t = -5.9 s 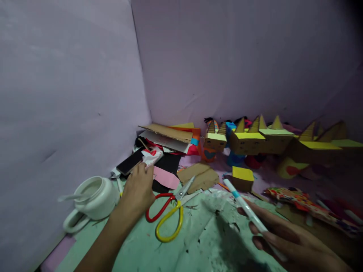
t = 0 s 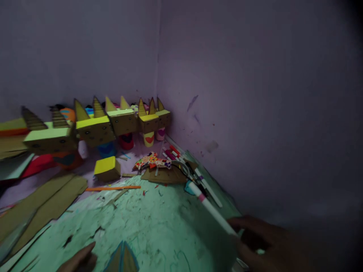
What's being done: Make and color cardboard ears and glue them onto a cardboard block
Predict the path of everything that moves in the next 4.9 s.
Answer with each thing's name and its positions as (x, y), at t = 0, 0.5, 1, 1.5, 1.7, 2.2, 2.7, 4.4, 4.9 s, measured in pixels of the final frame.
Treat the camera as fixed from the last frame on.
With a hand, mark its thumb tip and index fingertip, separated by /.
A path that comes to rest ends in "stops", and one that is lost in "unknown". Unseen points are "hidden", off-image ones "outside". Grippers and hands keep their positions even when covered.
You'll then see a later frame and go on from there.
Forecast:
white marker with pink band: (216, 214) outside (132, 265) (138, 214) (134, 222) (133, 218) (129, 223) (141, 259) (138, 266)
small white marker cap: (194, 189) outside outside (16, 249) stops
blue-edged cardboard ear: (115, 261) (115, 261) (115, 261) (117, 269) (121, 266) (113, 259) (118, 257) (112, 256) (112, 256)
right hand: (230, 237)/(224, 230) outside unknown

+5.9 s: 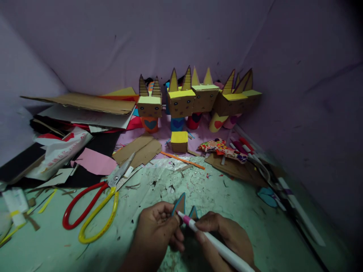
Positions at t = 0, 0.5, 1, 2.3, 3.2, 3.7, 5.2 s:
white marker with pink band: (216, 243) (218, 238) (228, 231) (224, 240) (225, 239) (226, 240) (223, 234)
right hand: (202, 234)/(198, 235) (202, 229)/(198, 230) (210, 218)/(207, 219) (205, 225)/(204, 235) (207, 227)/(204, 231) (208, 228)/(206, 236) (204, 222)/(201, 231)

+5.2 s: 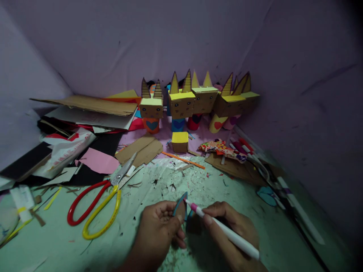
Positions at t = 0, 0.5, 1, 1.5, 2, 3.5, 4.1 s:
white marker with pink band: (223, 229) (227, 227) (222, 235) (229, 215) (211, 210) (241, 248) (219, 264)
blue-edged cardboard ear: (181, 208) (181, 208) (181, 208) (180, 207) (183, 211) (179, 231) (178, 233)
left hand: (188, 213)/(186, 213) (187, 214)/(185, 213) (188, 214)/(185, 214) (187, 214)/(184, 212) (190, 219)/(179, 207) (177, 221)/(179, 222) (177, 225)/(182, 233)
right hand: (204, 218)/(202, 227) (207, 215)/(206, 226) (203, 221)/(204, 235) (208, 204)/(203, 194) (190, 213)/(196, 197) (220, 243)/(209, 227) (206, 256)/(196, 247)

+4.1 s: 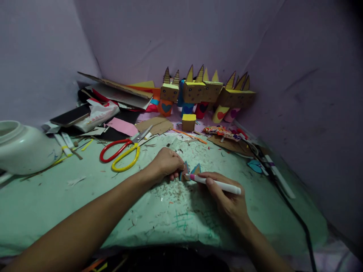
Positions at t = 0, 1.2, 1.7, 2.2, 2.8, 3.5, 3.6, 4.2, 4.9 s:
white marker with pink band: (214, 184) (216, 184) (214, 186) (214, 185) (218, 186) (220, 179) (218, 180) (217, 186) (218, 191)
right hand: (206, 179)/(198, 178) (207, 179)/(198, 178) (206, 181)/(198, 182) (207, 182)/(198, 180) (209, 181)/(201, 181) (208, 175)/(205, 174) (207, 176)/(204, 174) (206, 181)/(201, 180) (205, 185)/(201, 188)

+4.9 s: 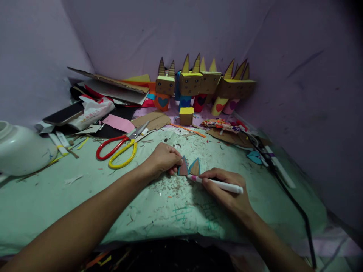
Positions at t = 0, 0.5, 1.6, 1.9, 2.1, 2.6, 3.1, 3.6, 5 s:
white marker with pink band: (216, 184) (215, 185) (213, 174) (213, 174) (217, 179) (216, 186) (219, 184) (210, 184) (219, 171)
right hand: (203, 178)/(199, 181) (203, 180)/(199, 182) (203, 172)/(198, 168) (202, 173)/(198, 168) (203, 172)/(201, 172) (203, 181)/(199, 183) (204, 178)/(201, 180) (200, 181)/(192, 177) (204, 167)/(205, 164)

